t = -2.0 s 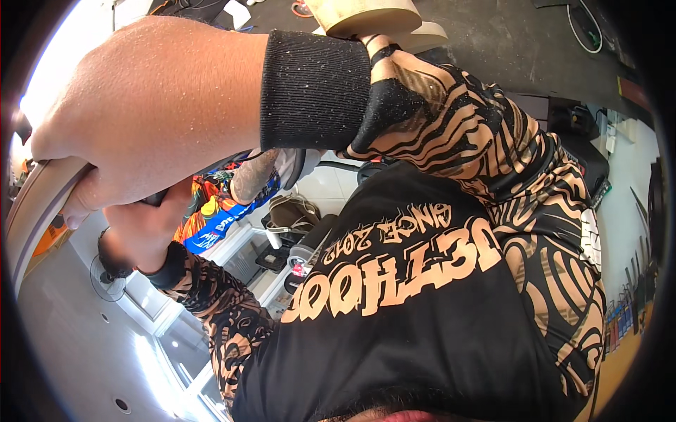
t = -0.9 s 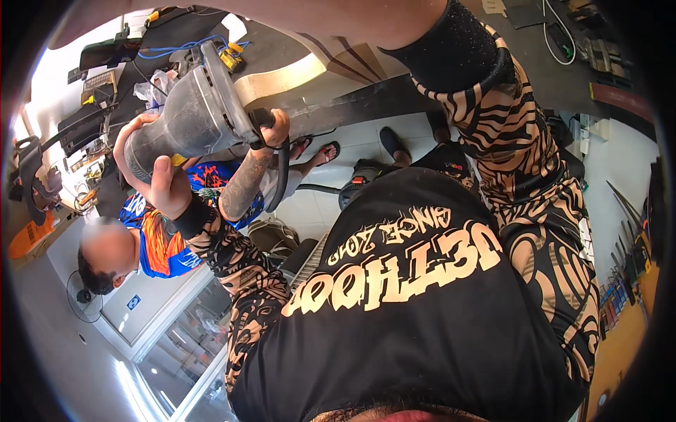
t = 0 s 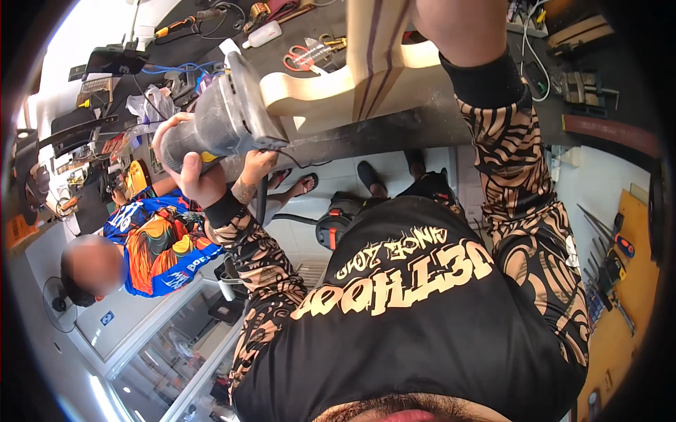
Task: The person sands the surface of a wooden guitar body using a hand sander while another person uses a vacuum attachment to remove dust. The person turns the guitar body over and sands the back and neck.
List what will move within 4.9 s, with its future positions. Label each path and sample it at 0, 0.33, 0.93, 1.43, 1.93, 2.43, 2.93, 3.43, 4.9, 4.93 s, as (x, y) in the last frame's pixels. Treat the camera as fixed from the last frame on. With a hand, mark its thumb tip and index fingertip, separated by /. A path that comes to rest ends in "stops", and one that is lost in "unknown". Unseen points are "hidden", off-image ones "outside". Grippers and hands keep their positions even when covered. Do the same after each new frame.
unfinished wooden guitar: (372, 74) (335, 72) (327, 78) (356, 104) (316, 149) (283, 162) (265, 206) (258, 226) (266, 167) (264, 170)
gray electric palm sander: (224, 118) (242, 124) (225, 127) (213, 139) (185, 208) (260, 279) (294, 274) (297, 261) (286, 252) (286, 253)
left hand: (188, 158)/(171, 121) (212, 155)/(200, 121) (198, 162)/(179, 123) (193, 164)/(165, 117) (179, 227)/(134, 170) (269, 291)/(237, 278) (294, 277)/(272, 266) (297, 266)/(280, 256) (296, 256)/(266, 247) (297, 257)/(266, 247)

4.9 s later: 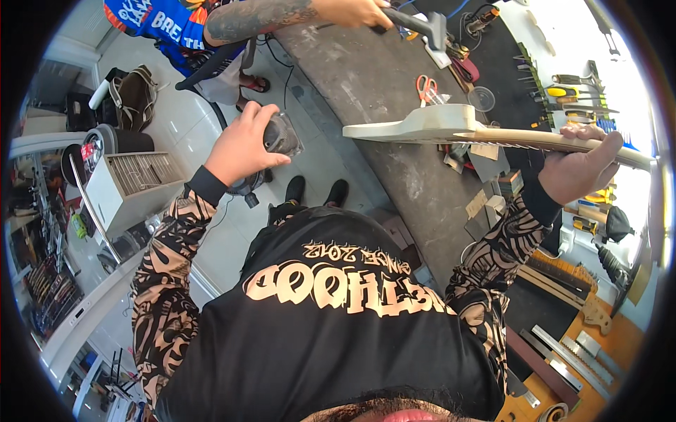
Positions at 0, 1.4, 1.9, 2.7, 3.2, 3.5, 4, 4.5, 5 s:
unfinished wooden guitar: (459, 129) (480, 118) (507, 113) (541, 144) (543, 161) (547, 171) (536, 169) (615, 93) (612, 76)
gray electric palm sander: (279, 137) (393, 39) (406, 36) (418, 22) (430, 17) (434, 13) (459, 20) (473, 30) (477, 63)
left hand: (278, 151)/(275, 110) (366, 22)/(373, 2) (381, 18)/outside outside outside outside outside (488, 11)/outside (500, 50)/(520, 30)
right hand: (606, 127)/(590, 134) (599, 126)/(592, 132) (603, 122)/(600, 131) (593, 107)/(591, 117) (594, 113)/(596, 113) (600, 126)/(603, 121) (598, 130)/(600, 122) (585, 96)/(585, 97) (571, 82)/(570, 88)

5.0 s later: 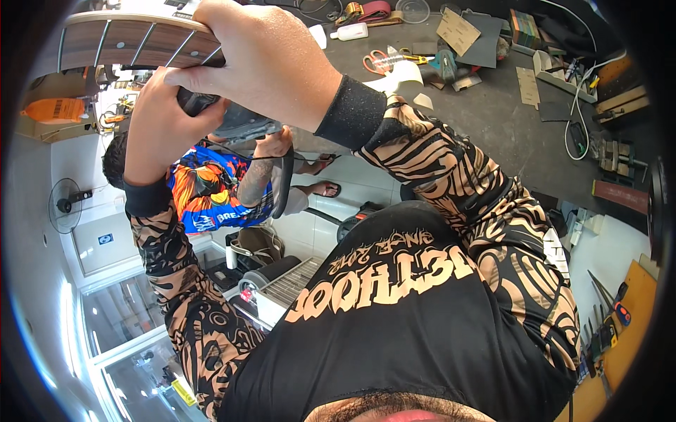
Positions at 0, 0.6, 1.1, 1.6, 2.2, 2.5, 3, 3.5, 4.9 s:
unfinished wooden guitar: (137, 44) (195, 42) (177, 30) (162, 21) (161, 48) (182, 44) (257, 116) (261, 106) (286, 93)
gray electric palm sander: (232, 118) (230, 105) (211, 108) (211, 112) (222, 119) (211, 112) (217, 109) (248, 108) (221, 95)
left hand: (215, 101)/(203, 69) (211, 100)/(197, 68) (185, 111)/(178, 80) (179, 108)/(171, 80) (207, 103)/(196, 77) (186, 107)/(175, 80) (179, 124)/(179, 93) (213, 124)/(215, 99) (192, 101)/(184, 75)
right hand: (179, 82)/(207, 42) (182, 62)/(221, 25) (169, 56)/(215, 13) (169, 66)/(204, 23) (175, 77)/(212, 40) (168, 70)/(215, 29) (146, 64)/(195, 19) (183, 21)/(201, 1) outside

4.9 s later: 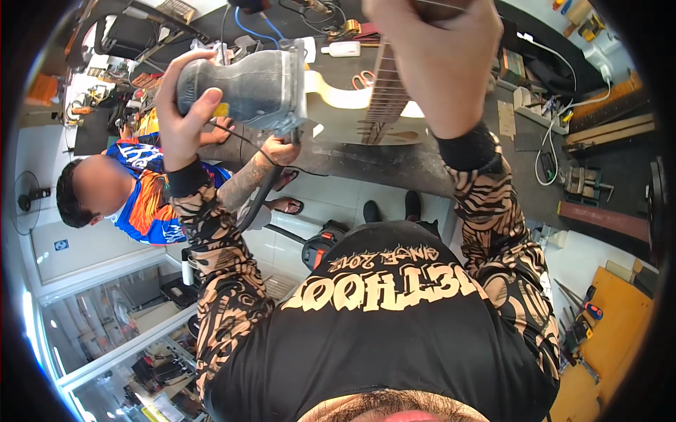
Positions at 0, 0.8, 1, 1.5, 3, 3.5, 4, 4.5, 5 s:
unfinished wooden guitar: (380, 105) (307, 27) (368, 141) (370, 119) (352, 137) (355, 126) (368, 111) (405, 118) (413, 122)
gray electric palm sander: (248, 90) (263, 120) (254, 99) (218, 116) (309, 275) (316, 299) (322, 301) (327, 305) (328, 302)
left hand: (215, 89)/(209, 56) (243, 91)/(237, 45) (230, 81)/(233, 32) (183, 123)/(161, 82) (308, 290)/(292, 277) (318, 306)/(303, 293) (326, 306)/(311, 295) stops
right hand: outside (288, 41)/outside (309, 28)/outside outside outside outside (385, 42)/(424, 15) (404, 102)/(442, 69) (403, 121)/(425, 78)

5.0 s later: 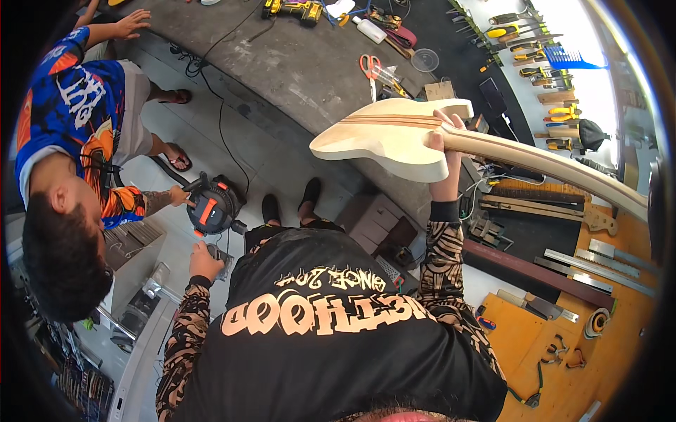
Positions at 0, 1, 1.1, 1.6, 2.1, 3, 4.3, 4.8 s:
unfinished wooden guitar: (428, 135) (439, 147) (442, 146) (457, 139) (373, 149) (369, 157) (368, 149) (369, 157)
gray electric palm sander: (218, 261) (217, 258) (216, 254) (219, 224) (225, 263) (220, 225) (225, 224) (229, 221)
left hand: (219, 262)/(204, 246) (220, 255)/(205, 239) (223, 254)/(207, 240) (222, 236)/(203, 225) (223, 262)/(202, 260) (219, 233)/(196, 229) (210, 220)/(202, 219) (213, 214)/(203, 210)
right hand: (428, 132)/(456, 112) (497, 155)/(482, 139) (499, 151)/(482, 137) (492, 103)/(481, 115) (341, 136)/(347, 141) (334, 142)/(337, 118) (325, 132)/(320, 110) (305, 141)/(317, 115)

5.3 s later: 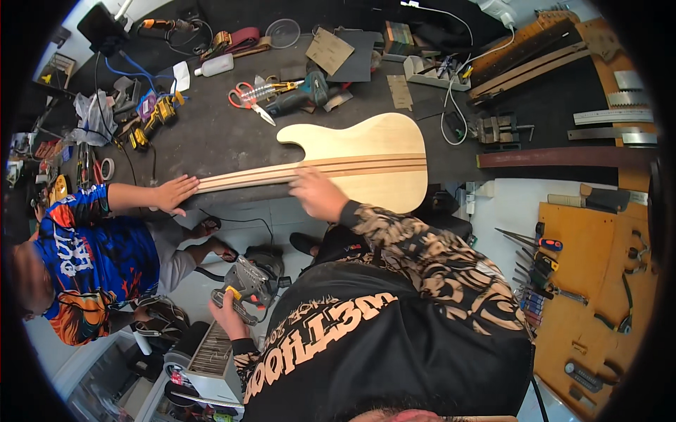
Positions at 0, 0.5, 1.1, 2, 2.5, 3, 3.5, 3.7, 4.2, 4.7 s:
unfinished wooden guitar: (322, 167) (322, 167) (322, 167) (322, 167) (322, 167) (325, 168) (325, 165) (323, 159) (337, 163) (312, 170)
gray electric palm sander: (245, 287) (250, 296) (245, 316) hidden hidden hidden hidden (247, 291) (267, 299) (225, 286)
small dark sanding block: hidden hidden hidden (428, 161) (422, 178) (424, 176) hidden hidden hidden hidden
tan and gray sandpaper sheets: (340, 53) (326, 50) stops
left hand: (225, 292)/(219, 291) (237, 303)/(223, 304) (258, 310)/(234, 310) (234, 292)/(211, 283) (178, 201)/(185, 176) (193, 192)/(199, 169) (208, 245)/(192, 228) (258, 290)/(240, 295) (267, 299)/(246, 306) (213, 299)/(204, 298)
right hand: (306, 198)/(294, 192) (357, 62)/(342, 40) (291, 81)/(284, 76) (425, 162)/(432, 153) (413, 181)/(417, 180) (419, 172)/(423, 172) (409, 171)/(414, 160) (398, 157)/(407, 138) (303, 185)/(286, 163) (268, 189)/(257, 173)

